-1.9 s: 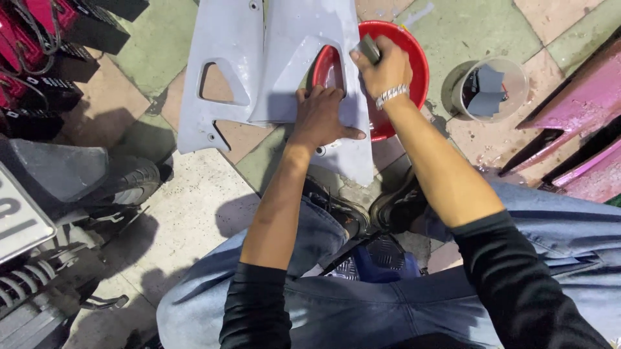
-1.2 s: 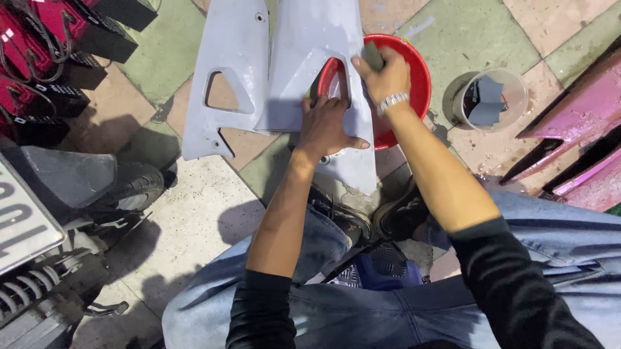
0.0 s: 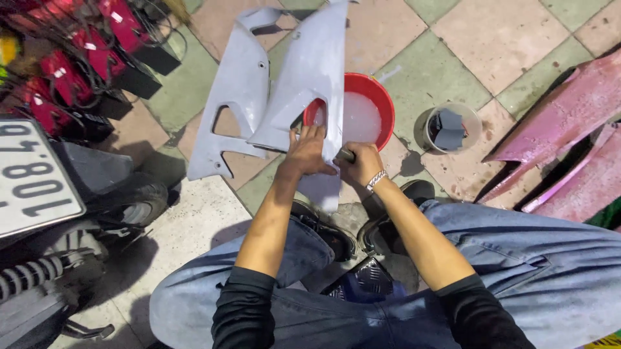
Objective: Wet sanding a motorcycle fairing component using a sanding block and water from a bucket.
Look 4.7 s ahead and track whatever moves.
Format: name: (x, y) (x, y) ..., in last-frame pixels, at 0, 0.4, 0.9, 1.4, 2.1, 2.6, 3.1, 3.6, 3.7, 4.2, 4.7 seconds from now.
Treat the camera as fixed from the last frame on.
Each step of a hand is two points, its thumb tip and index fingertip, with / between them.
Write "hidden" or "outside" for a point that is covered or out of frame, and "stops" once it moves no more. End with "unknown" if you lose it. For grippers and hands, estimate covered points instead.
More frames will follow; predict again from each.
grey primed motorcycle fairing panel: (312, 82) (305, 85) (306, 84) (303, 88) (307, 90) (306, 90) (304, 93) stops
dark grey sandpaper pad: (346, 155) (358, 127) (348, 122) (336, 117) (330, 136) (318, 89) (319, 90) (319, 98) (315, 90) (320, 98) (321, 93)
left hand: (335, 174)/(323, 129) (347, 165)/(323, 137) (347, 165)/(323, 142) (347, 167)/(325, 142) (335, 158)/(319, 126) (343, 154)/(318, 129) (342, 145)/(319, 131) (344, 149)/(320, 134) stops
right hand: (339, 164)/(343, 157) (353, 130)/(354, 125) (355, 127)/(357, 127) (328, 123)/(328, 119) (331, 155)/(327, 132) (311, 109)/(316, 82) (310, 107)/(317, 82) (315, 119)/(316, 91) (311, 108)/(312, 82) (316, 116)/(318, 91) (314, 111)/(319, 86)

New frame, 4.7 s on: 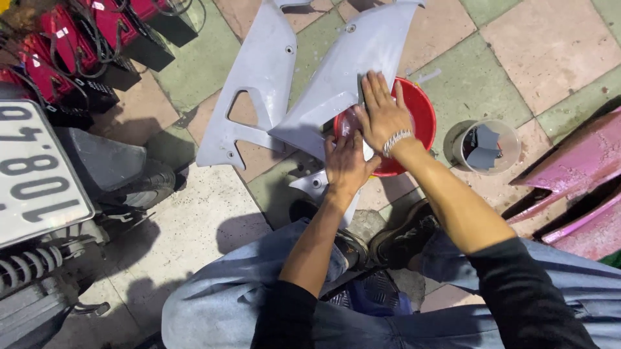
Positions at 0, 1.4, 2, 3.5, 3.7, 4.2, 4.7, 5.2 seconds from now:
grey primed motorcycle fairing panel: (348, 87) (348, 90) (351, 90) (351, 89) (351, 88) (352, 90) (353, 91) (380, 90)
dark grey sandpaper pad: (367, 87) (368, 120) (372, 120) (368, 113) (371, 80) (370, 87) (364, 84) (392, 127)
left hand: (380, 154)/(357, 133) (368, 147)/(357, 135) (368, 151)/(359, 136) (369, 150)/(359, 138) (380, 153)/(358, 134) (378, 152)/(360, 136) (382, 152)/(360, 137) (374, 162)/(366, 133)
right hand: (356, 107)/(364, 79) (359, 143)/(366, 112) (362, 142)/(371, 112) (361, 129)/(369, 102) (360, 94)/(372, 69) (356, 102)/(367, 77) (350, 98)/(361, 74) (377, 150)/(387, 118)

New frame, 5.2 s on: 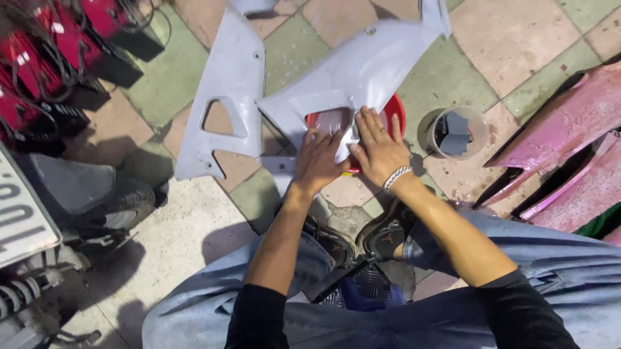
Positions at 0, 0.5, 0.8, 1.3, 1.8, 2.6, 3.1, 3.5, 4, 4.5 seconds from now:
dark grey sandpaper pad: (363, 122) (360, 116) (357, 77) (360, 113) (357, 107) (356, 71) (358, 72) (360, 83) (363, 83) (365, 78)
left hand: (351, 158)/(340, 130) (341, 146)/(340, 120) (361, 145)/(345, 118) (348, 141)/(341, 133) (347, 137)/(342, 136) (354, 140)/(343, 129) stops
right hand: (351, 146)/(357, 114) (343, 143)/(351, 111) (341, 102)/(350, 71) (344, 142)/(351, 110) (345, 136)/(346, 106) (340, 95)/(347, 64) (341, 96)/(348, 66) (346, 105)/(351, 75) (348, 107)/(353, 78) (349, 99)/(355, 73)

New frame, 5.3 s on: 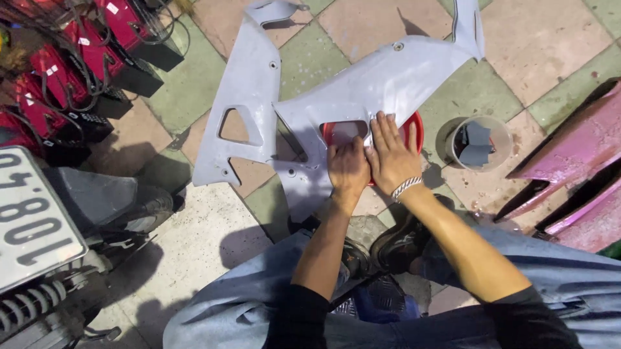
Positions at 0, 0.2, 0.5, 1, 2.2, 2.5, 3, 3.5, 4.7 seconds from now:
dark grey sandpaper pad: (381, 124) (386, 85) (380, 120) (384, 122) (380, 117) (382, 107) (380, 116) (379, 118) (389, 93)
left hand: (366, 150)/(360, 140) (370, 154)/(361, 139) (367, 153)/(361, 143) (369, 149)/(362, 147) (368, 151)/(361, 140) (371, 154)/(360, 142) (368, 145)/(362, 149) (366, 152)/(361, 145) (377, 161)/(364, 149)
right hand: (367, 148)/(372, 119) (369, 101)/(377, 77) (365, 142)/(370, 113) (366, 147)/(374, 116) (366, 142)/(369, 110) (363, 130)/(371, 100) (362, 143)/(367, 113) (363, 144)/(367, 116) (373, 115)/(379, 86)

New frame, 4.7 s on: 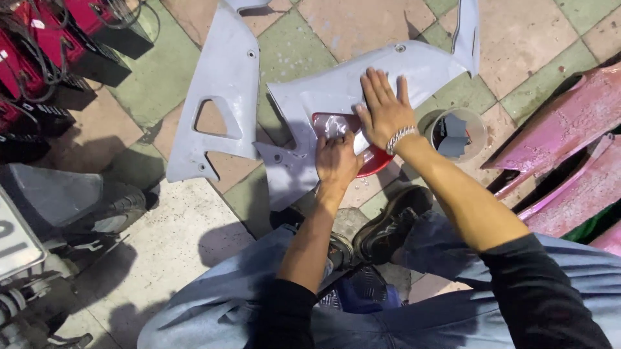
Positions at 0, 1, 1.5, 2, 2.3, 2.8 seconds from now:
grey primed motorcycle fairing panel: (359, 96) (358, 96) (357, 105) (356, 108) (356, 100) (366, 98)
dark grey sandpaper pad: (374, 82) (371, 93) (360, 108) (351, 106) (349, 99) hidden
left hand: (362, 153)/(349, 142) (359, 147)/(348, 141) (341, 152)/(325, 139) (357, 119)/(345, 100) (348, 112)/(337, 100) (368, 152)/(367, 148)
right hand: (357, 106)/(363, 75) (360, 113)/(361, 85) (384, 141)/(390, 88) (376, 145)/(387, 79) (381, 138)/(398, 75) (381, 144)/(405, 83)

